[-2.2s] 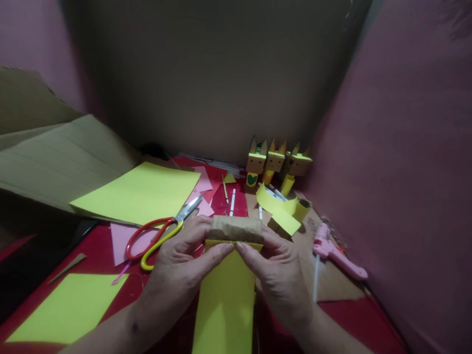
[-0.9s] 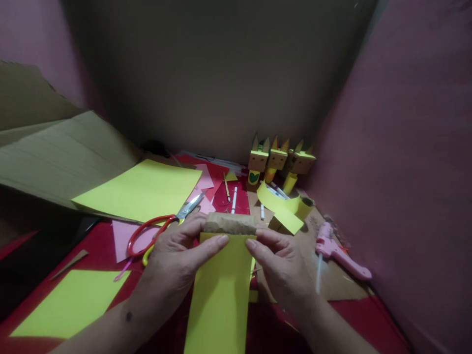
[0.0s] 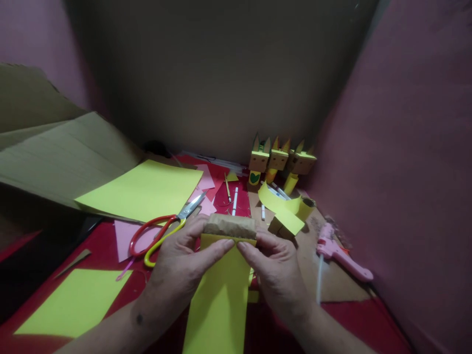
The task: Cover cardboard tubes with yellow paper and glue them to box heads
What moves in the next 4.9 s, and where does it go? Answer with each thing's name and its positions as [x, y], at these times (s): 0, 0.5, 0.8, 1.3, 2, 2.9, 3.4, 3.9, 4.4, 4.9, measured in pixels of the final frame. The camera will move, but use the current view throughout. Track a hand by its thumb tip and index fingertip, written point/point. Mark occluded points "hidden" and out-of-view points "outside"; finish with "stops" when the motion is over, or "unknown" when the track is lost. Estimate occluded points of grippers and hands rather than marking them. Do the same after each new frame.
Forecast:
cardboard tube with yellow paper wrap: [229, 234] [238, 232] [239, 231] [235, 225] [235, 229] [230, 230] [200, 207] [221, 231] [228, 228] [226, 227]
left hand: [235, 239]/[237, 224] [230, 235]/[242, 223] [228, 232]/[241, 221] [225, 228]/[229, 237] [228, 230]/[228, 229] [232, 234]/[230, 218] [195, 204]/[195, 196] [218, 224]/[216, 214] [227, 233]/[224, 216] [226, 231]/[223, 216]
right hand: [238, 243]/[232, 238] [247, 239]/[244, 227] [246, 238]/[242, 225] [245, 230]/[240, 221] [247, 233]/[244, 229] [241, 240]/[239, 228] [242, 237]/[241, 249] [240, 246]/[239, 236] [245, 229]/[248, 235] [239, 235]/[237, 235]

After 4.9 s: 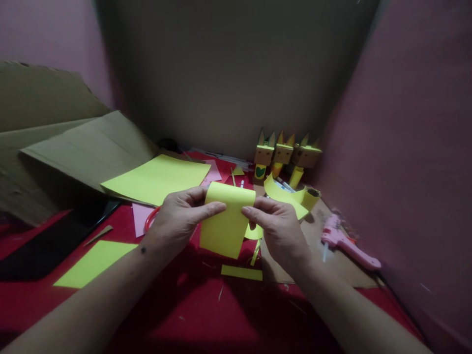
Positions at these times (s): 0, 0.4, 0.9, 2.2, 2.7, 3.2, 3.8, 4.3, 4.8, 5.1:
cardboard tube with yellow paper wrap: [230, 202] [229, 204] [230, 209] [239, 212] [238, 218] [230, 210] [234, 211] [233, 214] [235, 220] [239, 207]
left hand: [230, 204]/[228, 194] [228, 207]/[227, 197] [232, 211]/[230, 204] [223, 206]/[225, 181] [232, 217]/[237, 199] [224, 199]/[226, 197] [228, 199]/[233, 193] [227, 206]/[233, 199] [236, 226]/[247, 209] [212, 194]/[214, 185]
right hand: [242, 209]/[240, 209] [241, 213]/[240, 207] [243, 211]/[254, 212] [254, 208]/[259, 210] [252, 210]/[258, 210] [251, 206]/[251, 210] [243, 214]/[249, 215] [242, 217]/[246, 218] [245, 217]/[246, 210] [251, 210]/[249, 202]

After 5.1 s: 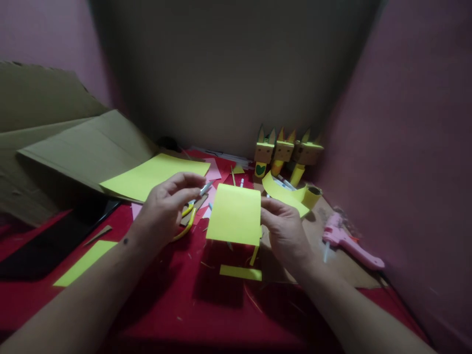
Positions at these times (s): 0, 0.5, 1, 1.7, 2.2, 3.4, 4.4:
left hand: [209, 193]/[211, 184] [220, 200]/[215, 211] [230, 210]/[232, 206] [233, 213]/[238, 207] [225, 214]/[234, 213] [225, 207]/[224, 222] [227, 197]/[229, 198]
right hand: [249, 210]/[247, 202] [251, 212]/[244, 207] [245, 209]/[242, 207] [240, 214]/[236, 204] [248, 214]/[246, 200] [246, 210]/[238, 202] [249, 214]/[257, 176]

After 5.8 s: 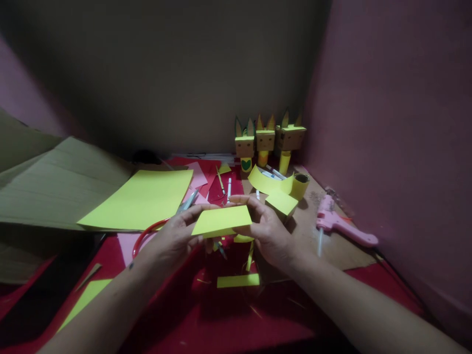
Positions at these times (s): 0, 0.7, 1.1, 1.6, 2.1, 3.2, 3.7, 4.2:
cardboard tube with yellow paper wrap: [223, 222] [227, 227] [230, 231] [233, 239] [236, 245] [231, 239] stops
pink hot glue gun: [338, 222] [338, 222] [338, 222] [338, 222] [338, 222] [346, 216] [297, 265] [258, 258]
left hand: [220, 235]/[222, 210] [222, 231]/[226, 212] [222, 237]/[226, 213] [225, 243]/[217, 200] [230, 251]/[233, 217] [225, 245]/[224, 213] [226, 246]/[227, 216] [225, 249]/[229, 218]
right hand: [231, 229]/[232, 201] [237, 215]/[235, 212] [238, 209]/[232, 207] [240, 210]/[245, 191] [241, 216]/[241, 204] [355, 230]/[349, 207] [277, 271]/[255, 253] [257, 282]/[231, 245]

